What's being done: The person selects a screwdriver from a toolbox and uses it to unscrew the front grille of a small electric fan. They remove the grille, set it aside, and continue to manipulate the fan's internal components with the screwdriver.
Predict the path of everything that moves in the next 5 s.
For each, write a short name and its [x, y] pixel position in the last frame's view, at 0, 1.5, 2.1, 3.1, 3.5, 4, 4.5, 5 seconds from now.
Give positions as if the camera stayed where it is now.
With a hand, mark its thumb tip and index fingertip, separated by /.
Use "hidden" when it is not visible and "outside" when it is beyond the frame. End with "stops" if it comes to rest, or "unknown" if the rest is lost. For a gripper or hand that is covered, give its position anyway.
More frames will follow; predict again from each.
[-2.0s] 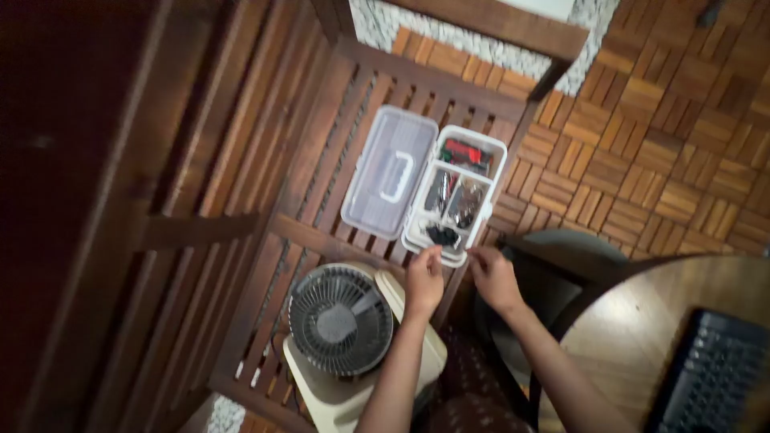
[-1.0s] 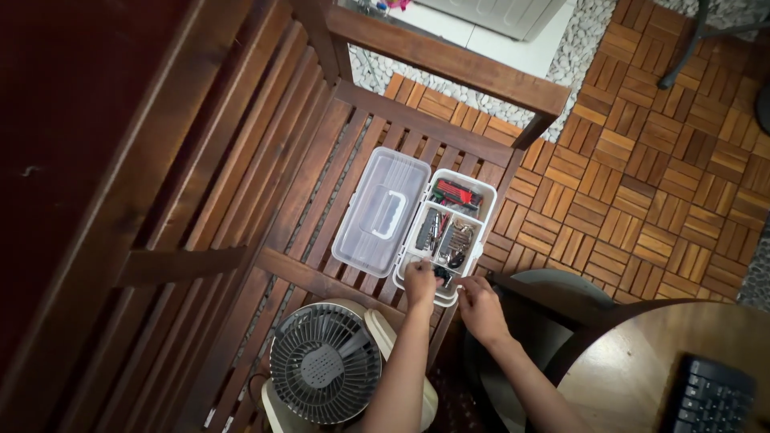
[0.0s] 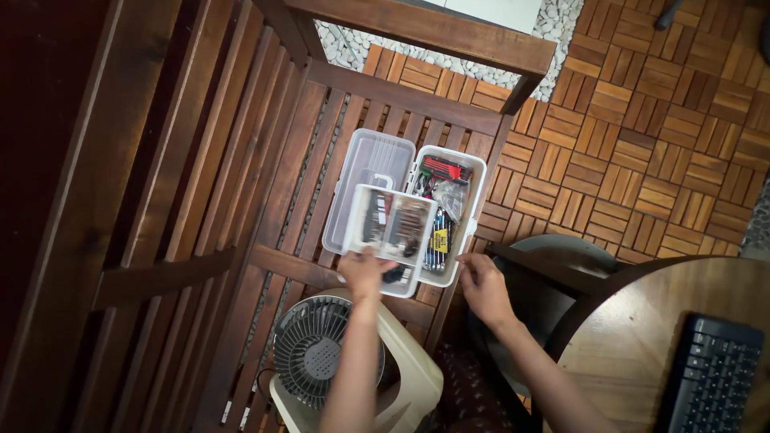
white compartment tray: [389, 238] [302, 224] [288, 212] stops
black-handled screwdriver: hidden [421, 235] [413, 273] [331, 260] [335, 252] [327, 255] [313, 240] [306, 229]
black holder of screwdriver bits: [409, 231] [320, 217] [308, 211] [308, 211] [298, 195] [293, 216] [294, 237] [287, 227]
left hand: [368, 245]/[372, 250] [287, 232]/[288, 238] [410, 270]/[404, 246] [285, 217]/[287, 208] [296, 210]/[299, 206] [280, 220]/[279, 210] [280, 245]/[281, 238] [275, 236]/[275, 230]
right hand: [462, 267]/[459, 257] [409, 253]/[425, 255] [409, 292]/[420, 275] [325, 269]/[334, 261] [329, 263]/[336, 258] [318, 263]/[328, 258] [290, 251]/[300, 230] [280, 240]/[295, 227]

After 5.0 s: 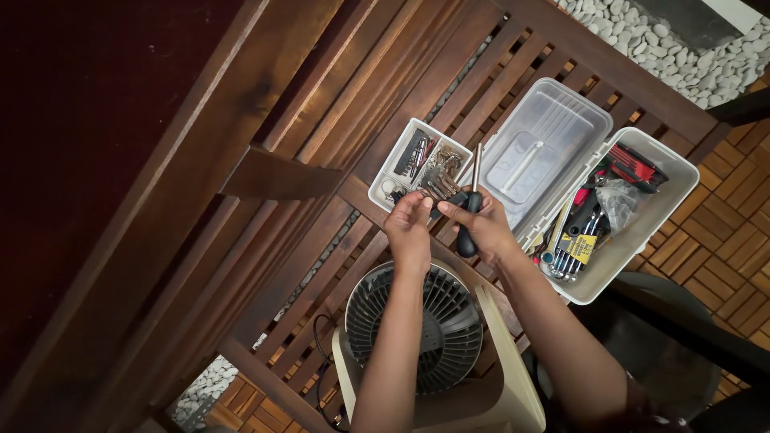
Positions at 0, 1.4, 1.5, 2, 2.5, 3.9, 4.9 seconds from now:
black-handled screwdriver: [473, 202] [564, 374] [563, 377] [580, 383] [575, 381] [505, 259] outside
black holder of screwdriver bits: [444, 195] [545, 379] [543, 373] [531, 362] [525, 354] [433, 183] [423, 230]
left hand: [427, 200]/[426, 194] [524, 424]/[515, 400] [517, 400]/[507, 380] [493, 363]/[486, 345] [499, 363]/[488, 351] [419, 188]/[413, 184] outside
right hand: [441, 205]/[456, 196] [521, 378]/[544, 359] [524, 385]/[538, 355] [520, 379]/[549, 352] [517, 371]/[545, 357] [486, 256]/[478, 244] outside/[451, 432]

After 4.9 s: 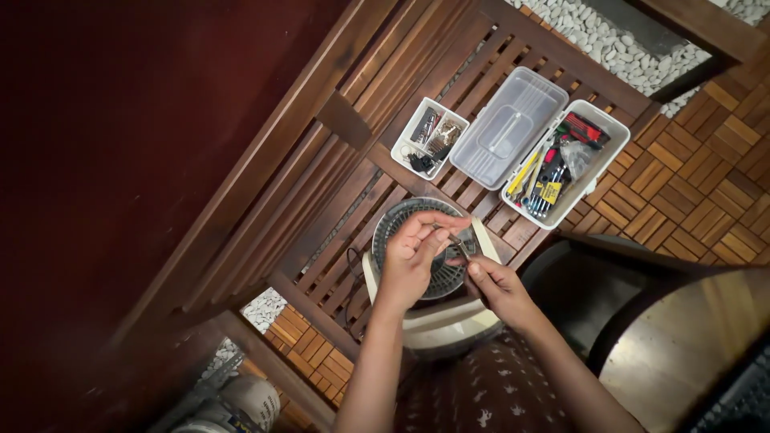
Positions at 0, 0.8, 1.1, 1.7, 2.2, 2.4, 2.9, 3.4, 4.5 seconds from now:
black-handled screwdriver: [474, 268] [442, 324] [417, 322] [437, 295] hidden hidden hidden hidden [450, 293]
left hand: [444, 231]/[450, 223] [442, 353]/[430, 330] [414, 340]/[408, 330] [426, 312]/[432, 286] [427, 304]/[437, 279] [432, 299]/[447, 277] [437, 288]/[448, 272] [437, 300]/[444, 281] [444, 325]/[449, 299]
right hand: [471, 267]/[450, 266] [452, 303]/[431, 312] [463, 314]/[451, 301] [430, 290]/[442, 270] [426, 286]/[434, 270] [435, 271]/[416, 262] [434, 270]/[426, 262] [462, 271]/[451, 273] [469, 265]/[470, 253]

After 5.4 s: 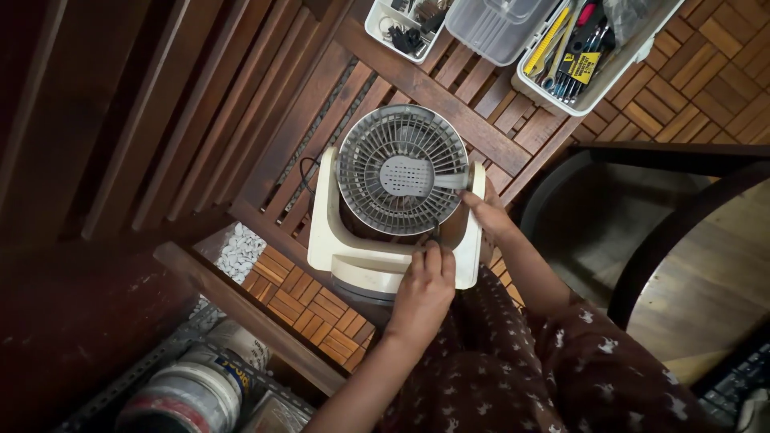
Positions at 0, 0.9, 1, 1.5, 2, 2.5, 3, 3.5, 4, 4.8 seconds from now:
small cream electric fan with grey grille: [399, 195] [395, 188] [396, 187] [408, 186] [413, 181] [410, 184] [411, 186] [414, 186] [420, 196] [420, 196]
left hand: [438, 278]/[440, 249] [429, 279]/[434, 248] [427, 274]/[433, 244] [440, 262]/[439, 236] [439, 258]/[435, 235] [438, 261]/[426, 235] [451, 245]/[422, 248] [456, 247]/[440, 237] [436, 272]/[438, 236] [453, 249]/[440, 218]
right hand: [460, 193]/[467, 171] [452, 199]/[451, 145] [451, 200]/[448, 145] [455, 200]/[446, 147] [454, 199]/[447, 144] [454, 200]/[451, 146] [454, 218]/[453, 154] [448, 217]/[492, 162] [476, 223]/[476, 206] [470, 223]/[447, 211]

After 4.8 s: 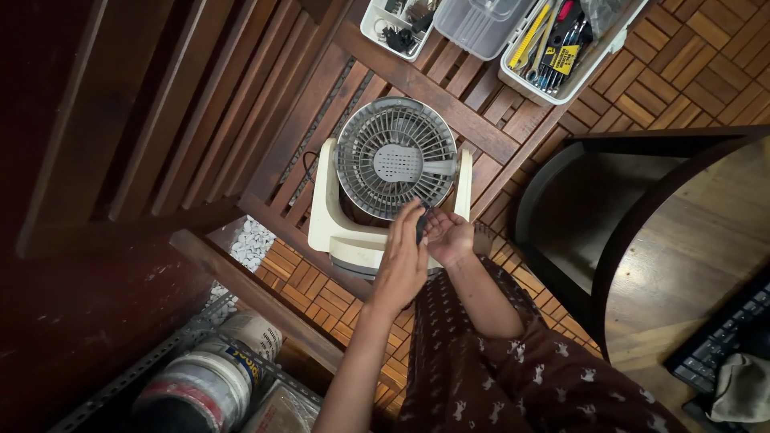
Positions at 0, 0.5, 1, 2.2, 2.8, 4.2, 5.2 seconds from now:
black-handled screwdriver: [421, 224] [421, 225] [421, 231] [415, 225] [394, 234] [391, 239] [382, 237]
left hand: [430, 237]/[416, 208] [427, 232]/[419, 210] [431, 239]/[416, 216] [423, 236]/[409, 211] [411, 232]/[393, 225] [390, 241]/[377, 241] [380, 241]/[370, 242]
right hand: [451, 217]/[430, 207] [447, 214]/[434, 214] [451, 222]/[430, 211] [450, 222]/[430, 213] [436, 216]/[430, 209] [454, 223]/[447, 219] [459, 210]/[464, 208]

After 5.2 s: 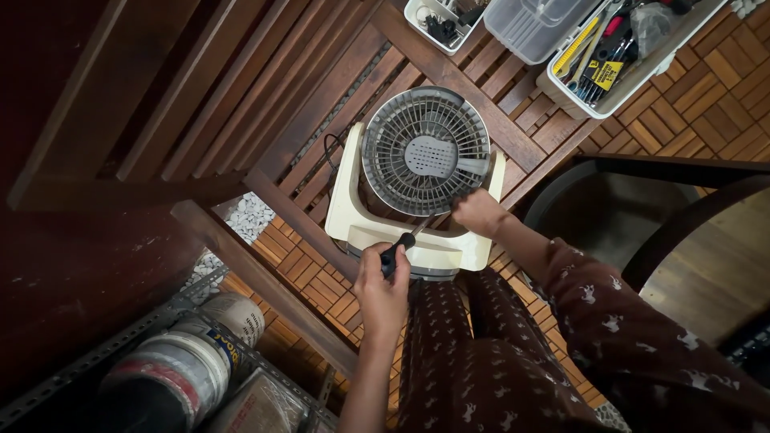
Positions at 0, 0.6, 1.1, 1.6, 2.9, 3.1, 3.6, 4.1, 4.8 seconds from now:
black-handled screwdriver: [403, 244] [400, 242] [416, 237] [433, 239] [446, 221] [443, 216] [442, 215] [436, 217] [441, 222]
left hand: [400, 248]/[390, 248] [399, 248]/[388, 250] [419, 248]/[408, 238] [438, 243]/[432, 229] [456, 229]/[436, 218] [452, 217]/[436, 203] [450, 221]/[437, 197] [450, 214]/[428, 210] [459, 217]/[433, 214]
right hand: [472, 219]/[477, 218] [476, 218]/[476, 216] [459, 208]/[453, 202] [442, 234]/[441, 218] [442, 229]/[439, 211] [438, 224]/[435, 208] [437, 230]/[443, 213] [430, 228]/[430, 211] [434, 212]/[426, 212]

